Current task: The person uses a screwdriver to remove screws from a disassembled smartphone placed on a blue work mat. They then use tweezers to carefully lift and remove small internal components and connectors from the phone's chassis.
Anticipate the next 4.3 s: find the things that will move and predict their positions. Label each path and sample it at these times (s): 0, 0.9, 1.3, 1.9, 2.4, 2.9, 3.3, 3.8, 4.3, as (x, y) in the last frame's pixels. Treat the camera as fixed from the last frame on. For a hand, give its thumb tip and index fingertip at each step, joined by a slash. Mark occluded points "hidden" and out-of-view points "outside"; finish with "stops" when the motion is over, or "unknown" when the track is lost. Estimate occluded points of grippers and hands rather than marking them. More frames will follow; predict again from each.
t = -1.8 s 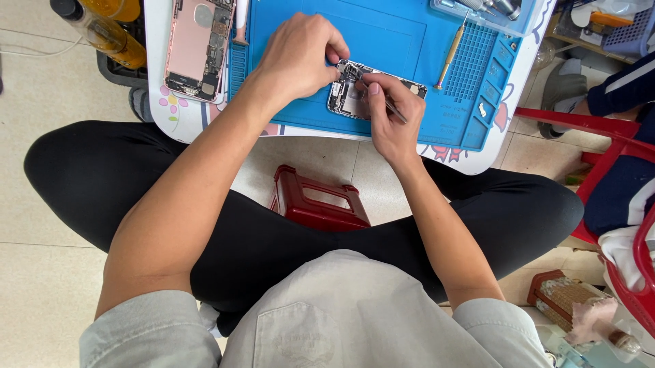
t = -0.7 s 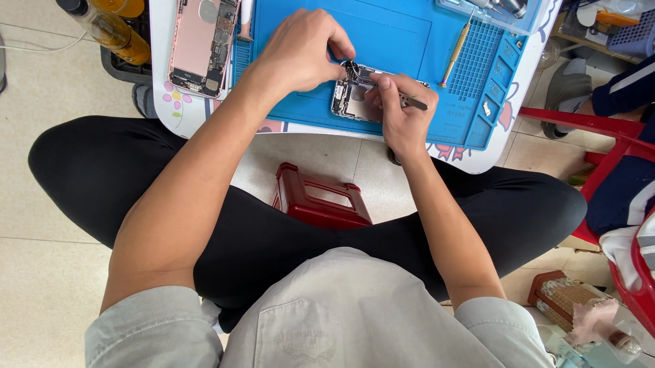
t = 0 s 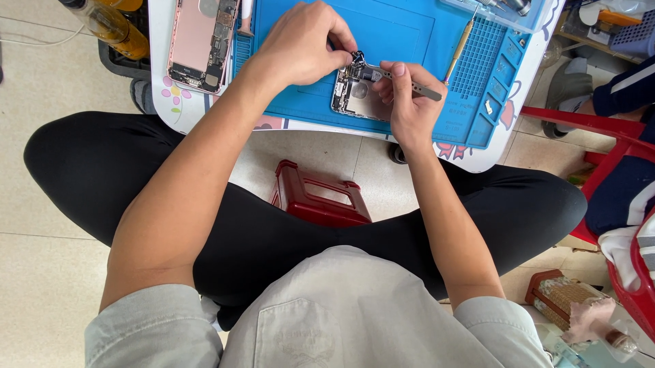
metal tweezers: (409, 85) (421, 74) (428, 72) (414, 71) (439, 63) (422, 67) (430, 62) (425, 59) (464, 69)
small black flex cable module: (357, 58) (350, 34) (346, 33) (348, 31) (348, 32) (359, 31) (332, 27) (339, 49) (382, 36)
small metal bracket: hidden (377, 56) (377, 56) (377, 59) (396, 43) (372, 39) stops
left hand: (352, 58)/(354, 53) (338, 37)/(341, 32) (332, 35)/(337, 32) (337, 35)/(340, 28) (339, 35)/(340, 31) (355, 35)/(354, 34) (349, 34)/(348, 32) (336, 51)/(336, 40) (380, 40)/(380, 32)
right hand: (398, 64)/(380, 66) (414, 51)/(396, 64) (415, 53)/(417, 50) (398, 61)/(396, 66) (439, 48)/(425, 53) (411, 51)/(406, 62) (424, 48)/(414, 53) (418, 46)/(410, 48) (461, 46)/(432, 53)

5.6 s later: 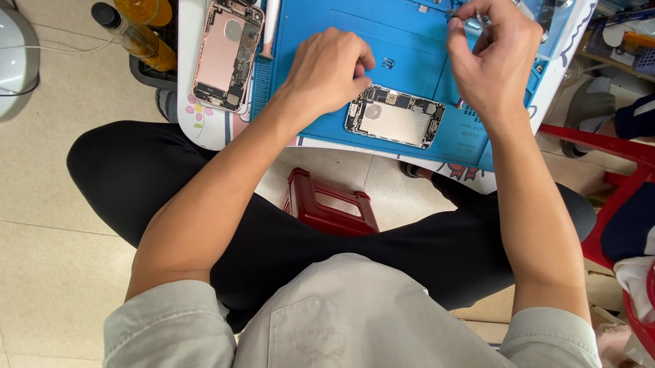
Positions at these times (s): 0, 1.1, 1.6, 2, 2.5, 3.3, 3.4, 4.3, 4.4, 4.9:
metal tweezers: (481, 20) (435, 35) (419, 42) (420, 38) (420, 35) (422, 41) (418, 52) (435, 92) stops
small black flex cable module: (453, 13) (427, 20) (423, 17) (424, 17) (424, 14) (421, 13) (423, 19) stops
small metal bracket: (389, 63) (389, 63) (389, 63) (389, 63) (389, 63) (389, 63) (389, 63) (398, 78) stops
left hand: (372, 84)/(370, 66) (366, 82)/(375, 65) (364, 82)/(374, 67) (364, 82)/(374, 67) (364, 82)/(373, 67) (366, 83)/(373, 67) (364, 84)/(372, 69) (398, 88)/(399, 87) (397, 87)/(399, 88) (375, 70)/(384, 81)
right hand: (457, 20)/(458, 23) (434, 32)/(432, 22) (436, 24)/(435, 40) (433, 17)/(435, 38) (436, 33)/(433, 29) (424, 25)/(428, 27) (418, 56)/(405, 45) (405, 80)/(406, 86) (405, 82)/(410, 88) (393, 90)/(394, 94)

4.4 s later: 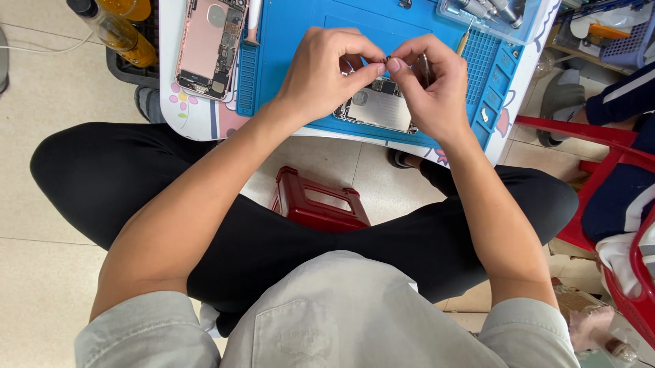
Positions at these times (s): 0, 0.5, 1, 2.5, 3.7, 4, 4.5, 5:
metal tweezers: (425, 67) (424, 64) (410, 64) (392, 61) (388, 67) (387, 66) (392, 60) (389, 56)
small metal bracket: (386, 60) (382, 61) (366, 62) (350, 73) stops
left hand: (384, 64)/(386, 65) (362, 46)/(371, 56) (361, 57)/(362, 61) (343, 73)/(342, 63) (350, 68)/(345, 65) stops
right hand: (391, 60)/(396, 65) (380, 67)/(381, 72) (370, 64)/(367, 69) (355, 73)/(356, 78) (358, 72)/(354, 80) (362, 72)/(364, 84) (363, 68)/(363, 74) (354, 71)/(365, 73)

